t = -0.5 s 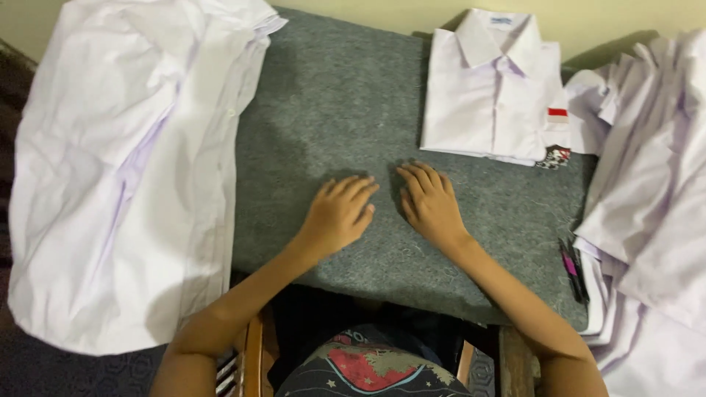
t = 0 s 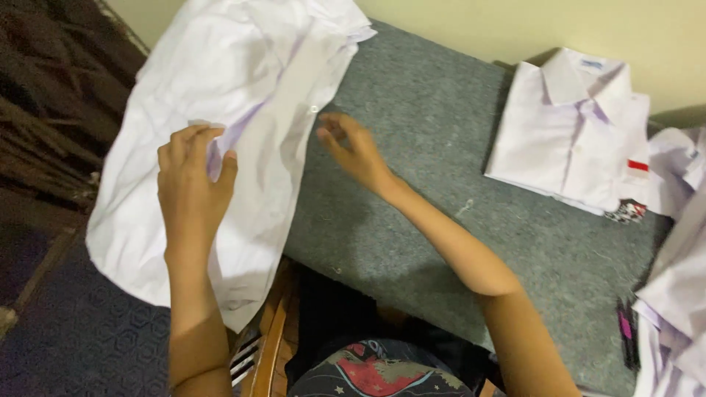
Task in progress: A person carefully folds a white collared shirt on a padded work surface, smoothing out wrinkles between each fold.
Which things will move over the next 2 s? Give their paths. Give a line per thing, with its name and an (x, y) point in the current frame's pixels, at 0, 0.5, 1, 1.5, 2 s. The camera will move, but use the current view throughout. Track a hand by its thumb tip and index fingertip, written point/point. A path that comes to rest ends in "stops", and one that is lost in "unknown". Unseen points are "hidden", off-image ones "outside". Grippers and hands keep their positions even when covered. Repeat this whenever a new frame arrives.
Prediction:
white collared shirt: (232, 138) (218, 139) (225, 136) (230, 124) (293, 164)
left hand: (230, 156)/(220, 136) (229, 156)/(199, 148) (208, 144)/(206, 154) (245, 152)/(242, 161) (354, 236)/(354, 238)
right hand: (318, 131)/(321, 118) (272, 91)/(301, 95) (284, 107)/(287, 102) (303, 73)/(297, 81) (350, 56)/(353, 46)

